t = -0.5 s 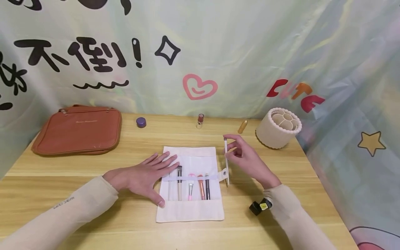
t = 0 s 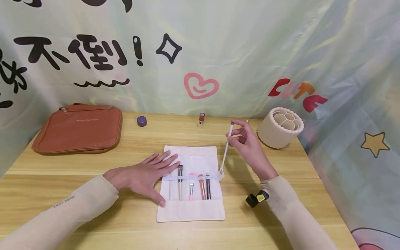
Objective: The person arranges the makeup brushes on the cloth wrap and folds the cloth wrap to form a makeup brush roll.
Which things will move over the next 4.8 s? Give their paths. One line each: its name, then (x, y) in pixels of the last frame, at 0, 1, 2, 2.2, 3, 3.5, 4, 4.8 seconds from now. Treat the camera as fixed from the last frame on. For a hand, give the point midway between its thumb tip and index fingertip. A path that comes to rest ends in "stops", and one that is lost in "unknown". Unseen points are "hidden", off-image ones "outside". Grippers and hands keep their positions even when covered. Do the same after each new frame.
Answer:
thin white makeup brush: (226, 149) (217, 178) (216, 185) (196, 153) stops
white cloth brush wrap: (191, 183) (191, 183) (191, 183) (191, 183) (194, 182) (198, 180) (197, 180) (195, 178)
right hand: (233, 129) (218, 161) (215, 171) (213, 173) (223, 177) (233, 159) (229, 190) (225, 173)

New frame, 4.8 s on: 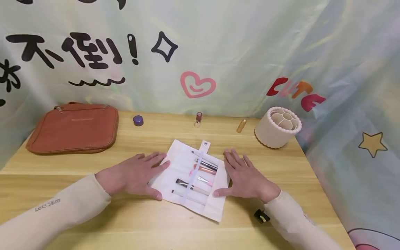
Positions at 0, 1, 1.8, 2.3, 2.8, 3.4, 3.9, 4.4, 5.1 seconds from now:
left hand: (169, 179) (171, 172) (165, 176) (168, 189) (158, 188) (167, 177) (169, 187) (164, 185) (165, 172)
right hand: (222, 173) (220, 185) (218, 179) (217, 192) (222, 182) (218, 180) (217, 189) (220, 184) (219, 170)

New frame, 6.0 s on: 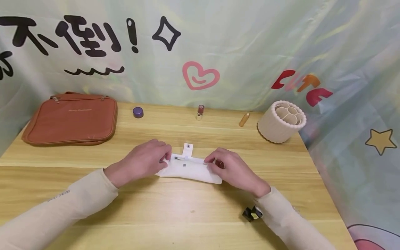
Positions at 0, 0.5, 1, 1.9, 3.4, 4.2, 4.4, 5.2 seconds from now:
left hand: (167, 163) (182, 154) (191, 153) (190, 162) (188, 163) (181, 171) (182, 171) (175, 173)
right hand: (210, 166) (208, 169) (207, 172) (207, 171) (207, 172) (200, 170) (201, 172) (214, 176)

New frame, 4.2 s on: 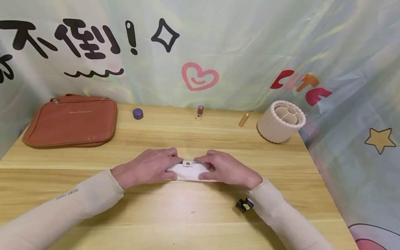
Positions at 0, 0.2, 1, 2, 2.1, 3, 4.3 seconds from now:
white cloth brush wrap: (188, 171) (189, 171) (192, 174) (190, 172) (191, 172) (193, 164) (192, 170)
left hand: (182, 172) (182, 172) (175, 174) (184, 173) (182, 174) (171, 162) (165, 165)
right hand: (200, 171) (201, 172) (214, 177) (203, 175) (208, 175) (221, 165) (225, 167)

